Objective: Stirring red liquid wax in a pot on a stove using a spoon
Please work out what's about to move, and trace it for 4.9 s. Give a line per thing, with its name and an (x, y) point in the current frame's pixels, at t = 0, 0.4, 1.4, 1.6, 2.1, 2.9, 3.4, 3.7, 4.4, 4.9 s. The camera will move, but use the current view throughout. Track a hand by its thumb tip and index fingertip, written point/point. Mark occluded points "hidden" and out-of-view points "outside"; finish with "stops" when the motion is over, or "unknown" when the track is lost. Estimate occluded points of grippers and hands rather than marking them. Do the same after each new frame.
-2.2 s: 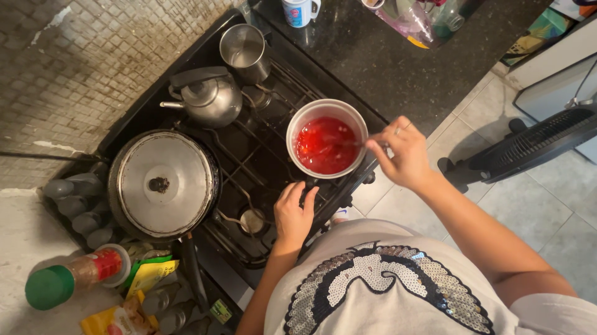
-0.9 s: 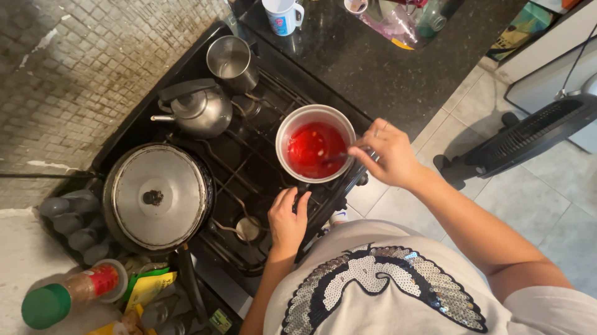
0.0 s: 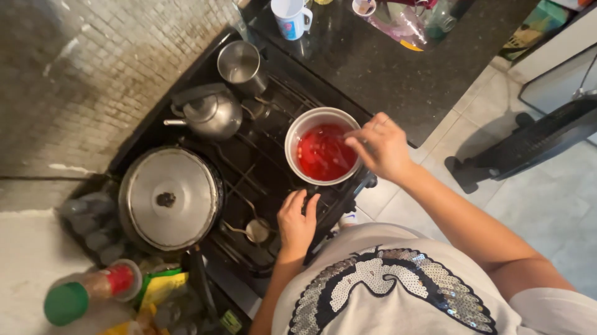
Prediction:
metal spoon: (341, 138) (349, 153) (342, 159) (343, 159) (329, 164) (346, 153) (330, 166) (345, 140) (344, 137) (343, 148)
right hand: (346, 143)/(349, 140) (359, 146)/(365, 144) (352, 160)/(354, 157) (355, 157)/(359, 155) (340, 164)/(342, 161) (360, 152)/(364, 150) (342, 165)/(342, 161) (354, 143)/(356, 139) (355, 141)/(358, 139) (355, 149)/(357, 145)

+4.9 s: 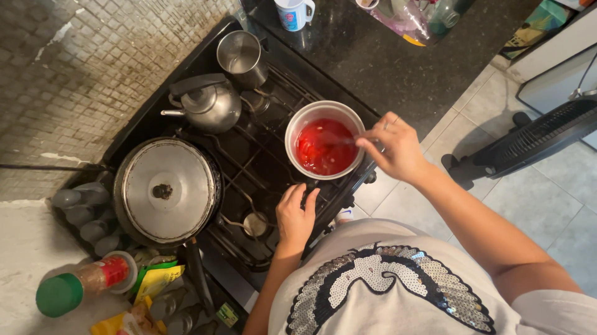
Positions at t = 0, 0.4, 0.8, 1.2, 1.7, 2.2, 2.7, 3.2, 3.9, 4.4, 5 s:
metal spoon: (347, 141) (337, 159) (343, 128) (344, 143) (343, 161) (337, 141) (348, 129) (350, 147) (349, 159) (337, 156) (344, 136)
right hand: (359, 143)/(361, 140) (349, 157)/(350, 153) (354, 134)/(356, 130) (352, 143)/(355, 138) (354, 158)/(356, 156) (343, 144)/(345, 139) (356, 132)/(360, 129) (360, 141)/(366, 139) (355, 148)/(362, 145) (345, 157)/(346, 153) (350, 141)/(351, 136)

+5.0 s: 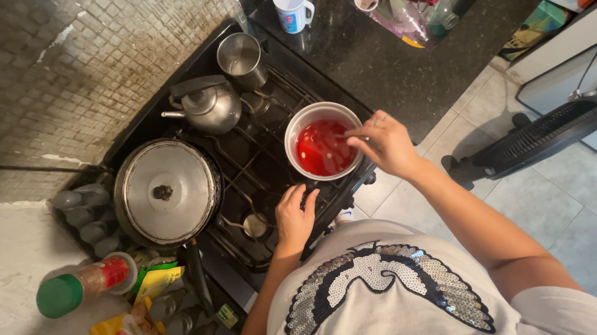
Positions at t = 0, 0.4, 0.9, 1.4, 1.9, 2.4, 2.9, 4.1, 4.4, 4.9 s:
metal spoon: (343, 137) (351, 155) (336, 149) (343, 129) (349, 146) (345, 152) (344, 160) (344, 140) (340, 159) (341, 161)
right hand: (349, 141)/(350, 136) (357, 146)/(364, 142) (342, 154)/(342, 148) (353, 133)/(356, 131) (360, 138)/(366, 135) (353, 148)/(357, 145) (354, 163)/(356, 159) (354, 147)/(356, 143) (354, 158)/(355, 154) (351, 164)/(354, 161)

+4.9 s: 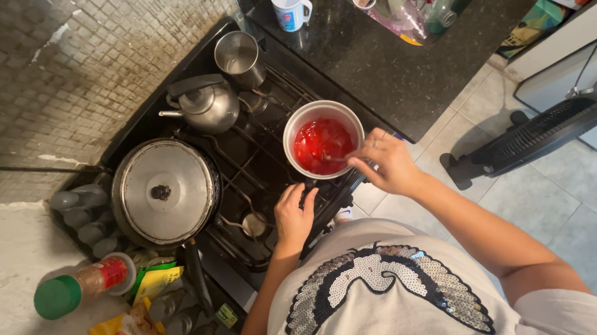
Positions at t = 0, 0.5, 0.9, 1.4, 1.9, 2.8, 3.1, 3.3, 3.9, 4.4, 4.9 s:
metal spoon: (340, 159) (350, 136) (346, 148) (341, 165) (345, 144) (338, 160) (348, 136) (337, 162) (342, 154) (346, 142) (345, 139)
right hand: (350, 162)/(352, 159) (358, 142)/(360, 138) (359, 149)/(362, 146) (350, 166)/(351, 163) (353, 151)/(354, 147) (351, 161)/(352, 158) (357, 143)/(357, 139) (349, 164)/(350, 161) (352, 159)/(353, 154) (362, 132)/(363, 131) (396, 151)/(393, 156)

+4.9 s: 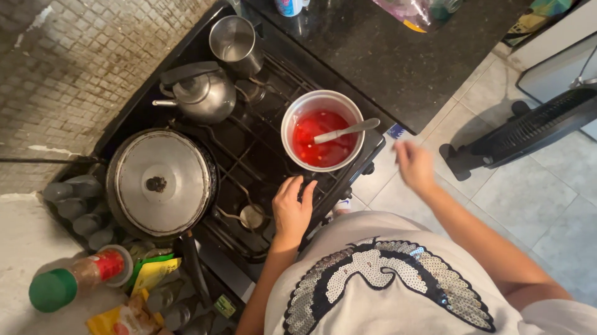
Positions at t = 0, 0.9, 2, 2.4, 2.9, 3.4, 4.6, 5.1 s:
metal spoon: (346, 130) (346, 130) (331, 129) (336, 142) (350, 119) (355, 157) (365, 157) (345, 167)
small white saucepan with black handle: (323, 131) (323, 131) (323, 131) (323, 131) (324, 130) (336, 136) (336, 141) (333, 142)
left hand: (315, 183)/(303, 177) (313, 183)/(301, 178) (312, 183)/(300, 177) (313, 183)/(304, 180) (317, 178)/(317, 186) (327, 186)/(320, 179) (323, 190)/(316, 186) (322, 191)/(315, 184)
right hand: (397, 143)/(394, 148) (369, 170)/(370, 173) (343, 128)/(339, 123) (349, 149)/(345, 143) (350, 121)/(352, 117) (367, 156)/(366, 152) (379, 162)/(376, 156) (361, 176)/(357, 171)

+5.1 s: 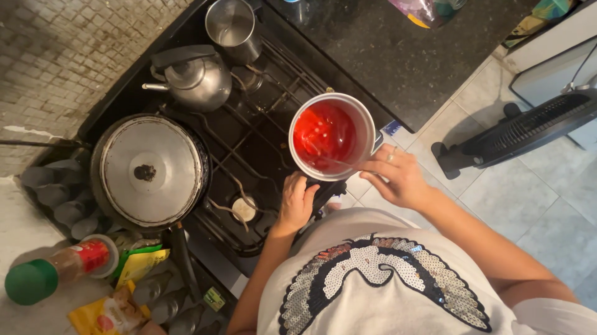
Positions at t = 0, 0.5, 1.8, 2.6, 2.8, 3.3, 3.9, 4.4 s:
metal spoon: (343, 164) (348, 141) (355, 167) (354, 170) (368, 162) (351, 164) (344, 144) (366, 127)
right hand: (361, 174)/(357, 168) (361, 153)/(358, 147) (368, 173)/(366, 168) (363, 175)/(359, 170) (381, 165)/(378, 159) (363, 171)/(360, 167) (356, 152)/(352, 146) (377, 140)/(375, 133)

